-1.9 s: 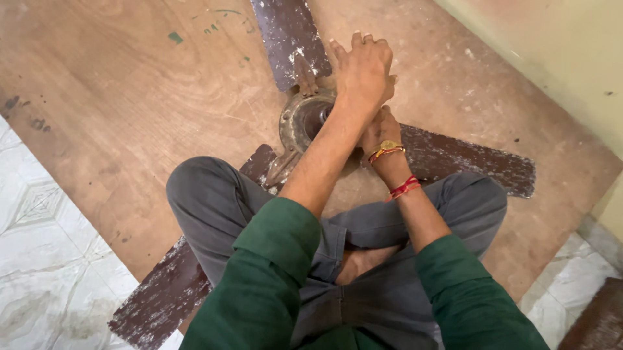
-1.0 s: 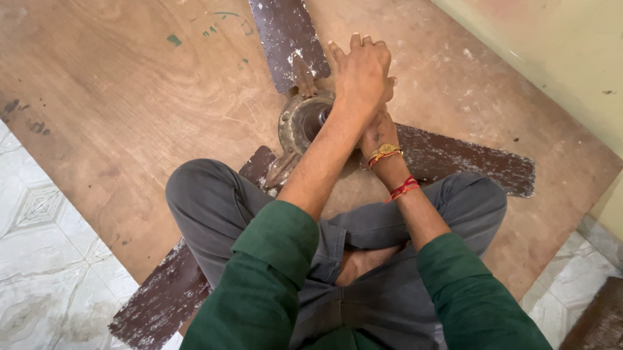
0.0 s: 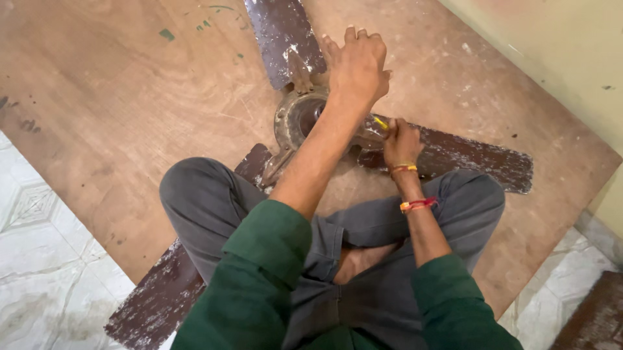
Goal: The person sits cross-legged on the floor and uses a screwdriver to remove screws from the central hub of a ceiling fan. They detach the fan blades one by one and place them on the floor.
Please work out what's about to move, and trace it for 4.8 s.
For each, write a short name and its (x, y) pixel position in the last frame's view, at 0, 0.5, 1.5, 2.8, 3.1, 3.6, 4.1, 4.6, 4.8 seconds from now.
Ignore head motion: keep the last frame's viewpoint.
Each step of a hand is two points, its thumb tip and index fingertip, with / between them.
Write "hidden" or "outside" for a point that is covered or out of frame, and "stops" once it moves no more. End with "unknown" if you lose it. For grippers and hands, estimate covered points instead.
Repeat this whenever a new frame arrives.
yellow screwdriver: (381, 123) (359, 142) (360, 144) (359, 147) (358, 145) (366, 154) (360, 154) (347, 178) (361, 142)
right hand: (390, 118)/(389, 129) (347, 143)/(360, 142) (354, 145)/(361, 140) (353, 146)/(360, 141) (361, 148)/(357, 137) (361, 157)/(365, 149) (353, 157)/(358, 157) (343, 182)/(348, 177) (356, 142)/(361, 137)

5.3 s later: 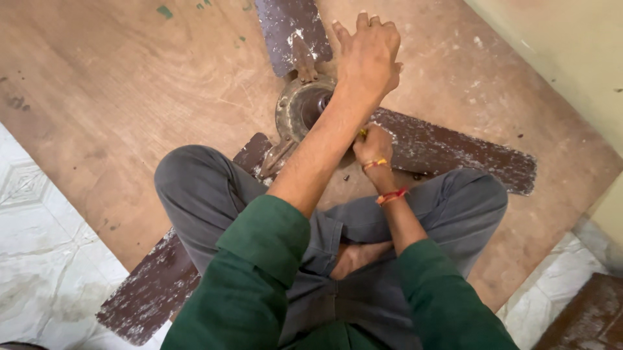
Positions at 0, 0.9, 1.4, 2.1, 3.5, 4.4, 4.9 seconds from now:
yellow screwdriver: (362, 132) (354, 152) (350, 176) (371, 126) (367, 129) hidden hidden
right hand: (359, 133)/(361, 131) (365, 146)/(354, 136) (352, 178)/(349, 167) (367, 125)/(370, 126) (357, 126)/(364, 126) (354, 119)/(362, 128) (359, 117)/(364, 121)

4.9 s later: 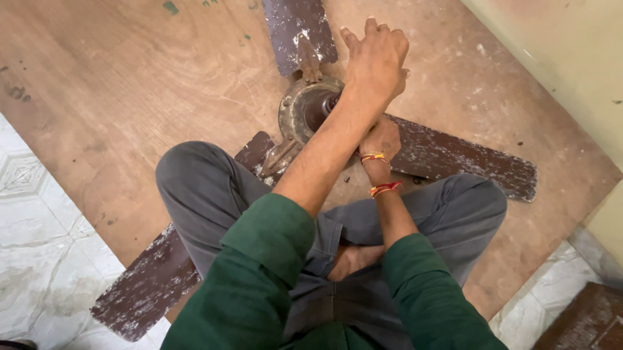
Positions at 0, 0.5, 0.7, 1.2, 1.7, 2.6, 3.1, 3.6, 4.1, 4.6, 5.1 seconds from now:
yellow screwdriver: hidden hidden hidden hidden (374, 127) (372, 129) (373, 129) (367, 145) (362, 161) (357, 176) (383, 183)
left hand: (405, 72)/(394, 40) (405, 75)/(394, 46) (406, 75)/(395, 45) (406, 73)/(394, 46) (404, 72)/(393, 48) (403, 76)/(394, 49) (401, 76)/(391, 54) (400, 76)/(391, 53) (402, 75)/(393, 52) (398, 66)/(391, 44) (411, 36)/(389, 42)
right hand: (365, 117)/(369, 122) (357, 113)/(369, 117) (359, 116)/(369, 118) (363, 112)/(369, 117) (360, 119)/(367, 122) (359, 126)/(365, 128) (365, 123)/(370, 124) (360, 119)/(368, 123) (356, 118)/(364, 111) (356, 179)/(359, 174) (390, 182)/(388, 180)

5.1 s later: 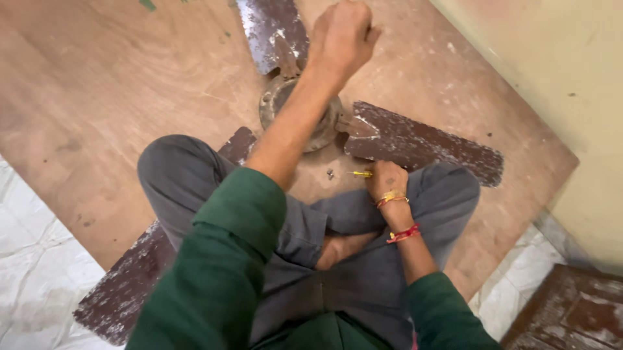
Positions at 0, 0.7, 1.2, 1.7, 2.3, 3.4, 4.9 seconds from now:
yellow screwdriver: (362, 174) (355, 172) (354, 173) (381, 158) (369, 159) (355, 163) (348, 164)
left hand: (380, 28)/(360, 34) (368, 24)/(350, 25) (350, 153)/(348, 134) (325, 184)/(328, 170) (330, 177)/(333, 173) (325, 160)/(322, 153) (328, 163)/(332, 161)
right hand: (369, 173)/(367, 172) (364, 172)/(367, 170) (367, 172)/(367, 167) (366, 156)/(368, 158) (359, 156)/(360, 160) (339, 168)/(340, 167) (337, 166)/(339, 158)

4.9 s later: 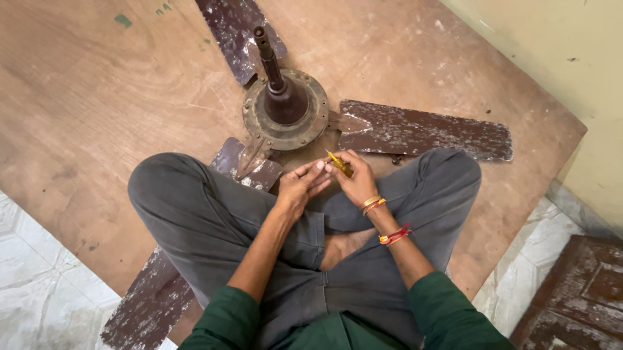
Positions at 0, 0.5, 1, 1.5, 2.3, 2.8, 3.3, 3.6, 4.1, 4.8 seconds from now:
yellow screwdriver: (339, 163) (394, 158) (405, 148) (440, 132) (365, 150) (332, 159) (333, 166) (335, 163) (337, 156) (331, 116)
brown paint-speckled fan blade: (422, 132) (422, 132) (427, 131) (456, 117) (436, 119) stops
left hand: (318, 165)/(323, 162) (305, 154)/(306, 145) (288, 137)/(286, 122) (285, 139)/(285, 128) (294, 147)/(296, 141) (309, 161)/(304, 152) (310, 175)/(309, 153) (305, 165)/(312, 155) (309, 162)/(310, 151) unknown
right hand: (327, 167)/(329, 158) (387, 145)/(380, 153) (393, 139)/(385, 148) (422, 122)/(416, 131) (343, 149)/(342, 151) (319, 159)/(311, 153) (321, 169)/(321, 169) (323, 164)/(319, 164) (322, 159)/(320, 155) (327, 124)/(327, 117)

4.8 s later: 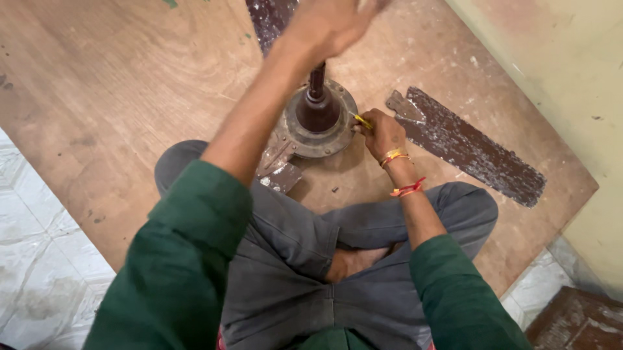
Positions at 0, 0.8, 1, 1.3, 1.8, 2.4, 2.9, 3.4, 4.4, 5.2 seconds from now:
yellow screwdriver: (362, 121) (356, 124) (357, 127) (371, 139) (365, 141) (363, 138) (364, 141) (359, 139) (379, 130) (369, 126)
right hand: (357, 127)/(358, 121) (357, 128)/(360, 125) (351, 130)/(361, 129) (353, 139)/(362, 133) (352, 138)/(361, 133) (352, 135)/(361, 134) (353, 138)/(362, 132) (349, 135)/(360, 132) (387, 132)/(394, 117) (381, 122)/(381, 112)

